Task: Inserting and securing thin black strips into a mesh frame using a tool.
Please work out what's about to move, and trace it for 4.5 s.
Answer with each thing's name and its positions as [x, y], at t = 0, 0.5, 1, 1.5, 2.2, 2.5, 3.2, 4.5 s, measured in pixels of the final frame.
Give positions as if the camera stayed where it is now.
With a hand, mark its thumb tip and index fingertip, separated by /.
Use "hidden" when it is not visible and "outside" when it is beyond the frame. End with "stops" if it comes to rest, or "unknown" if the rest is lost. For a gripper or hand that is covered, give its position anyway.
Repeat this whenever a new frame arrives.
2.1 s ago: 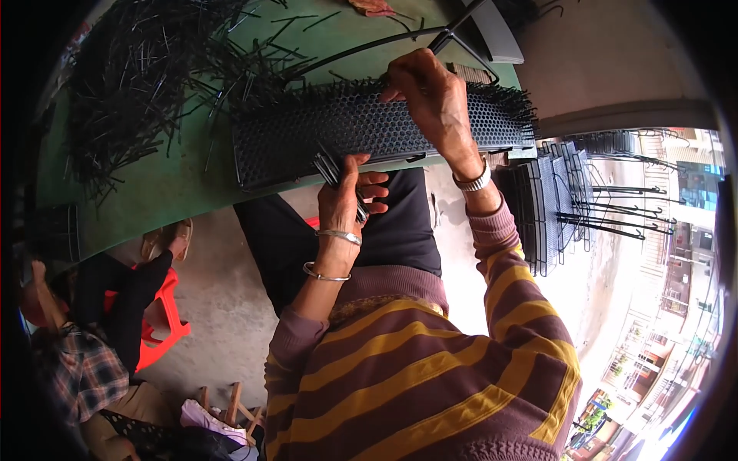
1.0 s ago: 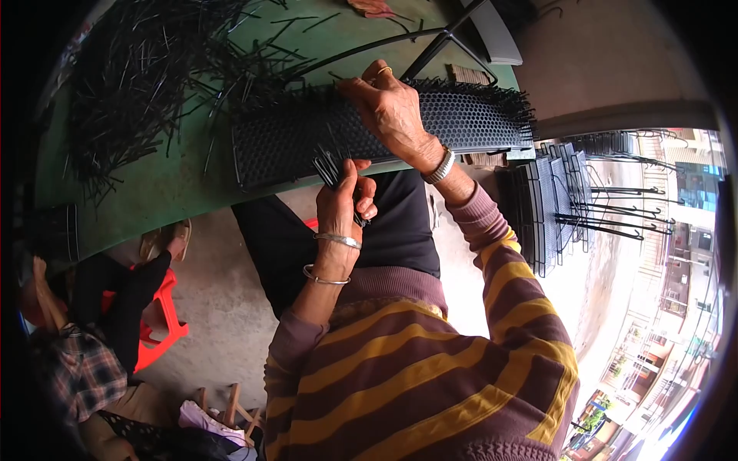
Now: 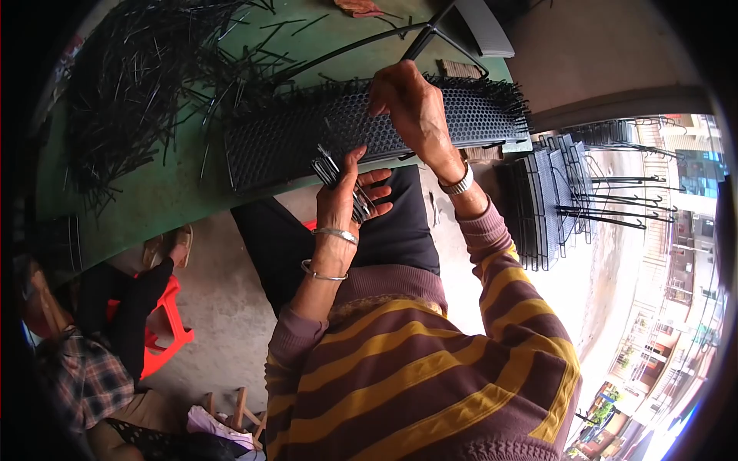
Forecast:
bundle of thin black strips: [340, 182] [335, 178] [339, 181] [343, 182] [346, 182] [342, 185] [340, 171] [350, 164]
thin black strip: hidden hidden hidden [370, 151] [378, 79] [375, 79] hidden hidden
left hand: [352, 152]/[364, 150] [349, 157]/[367, 163] [357, 156]/[374, 157] [365, 166]/[380, 171] [354, 162]/[368, 169] [350, 165]/[364, 168] [356, 153]/[377, 160] [359, 153]/[370, 159]
right hand: [381, 85]/[380, 83] [360, 81]/[356, 70] [363, 136]/[360, 134] [370, 121]/[369, 125] [393, 71]/[391, 68] [389, 72]/[387, 70] [370, 89]/[366, 79] [380, 81]/[377, 70]

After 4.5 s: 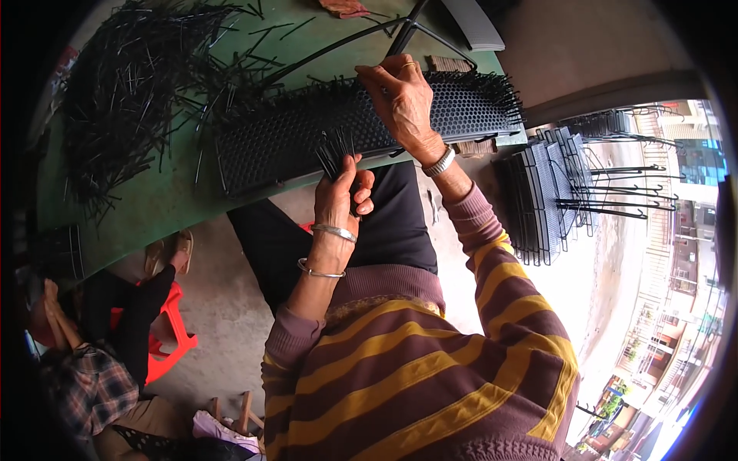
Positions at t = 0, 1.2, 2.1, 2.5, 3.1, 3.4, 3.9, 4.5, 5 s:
bundle of thin black strips: [339, 164] [341, 173] [422, 207] [553, 421] [333, 167] [335, 163] [328, 159] [335, 158] [342, 159]
thin black strip: hidden [371, 151] [382, 81] [377, 79] [374, 80] hidden hidden hidden hidden
left hand: [347, 152]/[360, 157] [357, 152]/[367, 157] [409, 220]/[404, 203] [489, 331]/[485, 313] [350, 158]/[362, 170] [351, 152]/[361, 159] [347, 150]/[356, 155] [353, 148]/[362, 151] [358, 146]/[370, 151]
right hand: [366, 80]/[363, 69] [379, 126]/[376, 127] [395, 70]/[395, 68] [387, 71]/[386, 68] [385, 70]/[385, 69] [377, 75]/[373, 72] [377, 72]/[372, 70] [380, 76]/[373, 66] [380, 83]/[374, 70]

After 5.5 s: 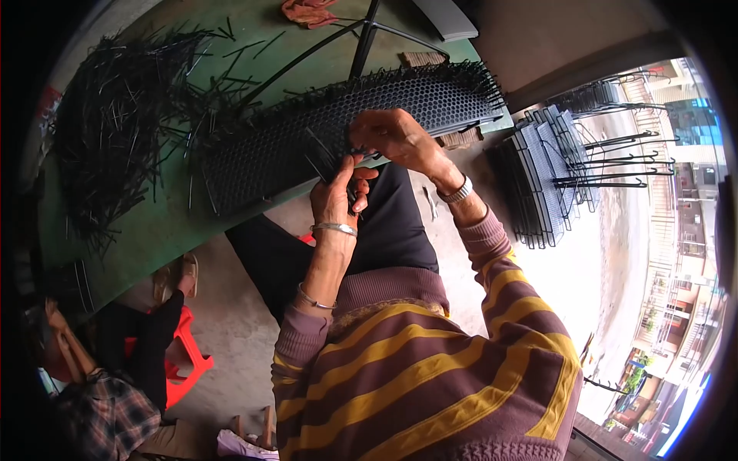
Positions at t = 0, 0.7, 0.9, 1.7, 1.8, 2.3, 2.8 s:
bundle of thin black strips: [332, 167] [339, 181] [332, 171] [329, 168] [328, 171] [337, 178] [363, 146]
left hand: [347, 153]/[360, 157] [345, 160]/[355, 165] [342, 159]/[353, 166] [344, 156]/[356, 162] [343, 154]/[356, 160] [341, 161]/[354, 166] [372, 156]/[365, 169]
right hand: [356, 134]/[352, 125] [378, 69]/[382, 67] [365, 78]/[367, 76] [341, 81]/[341, 71] [349, 93]/[348, 79] [395, 72]/[392, 67] [380, 72]/[378, 70]

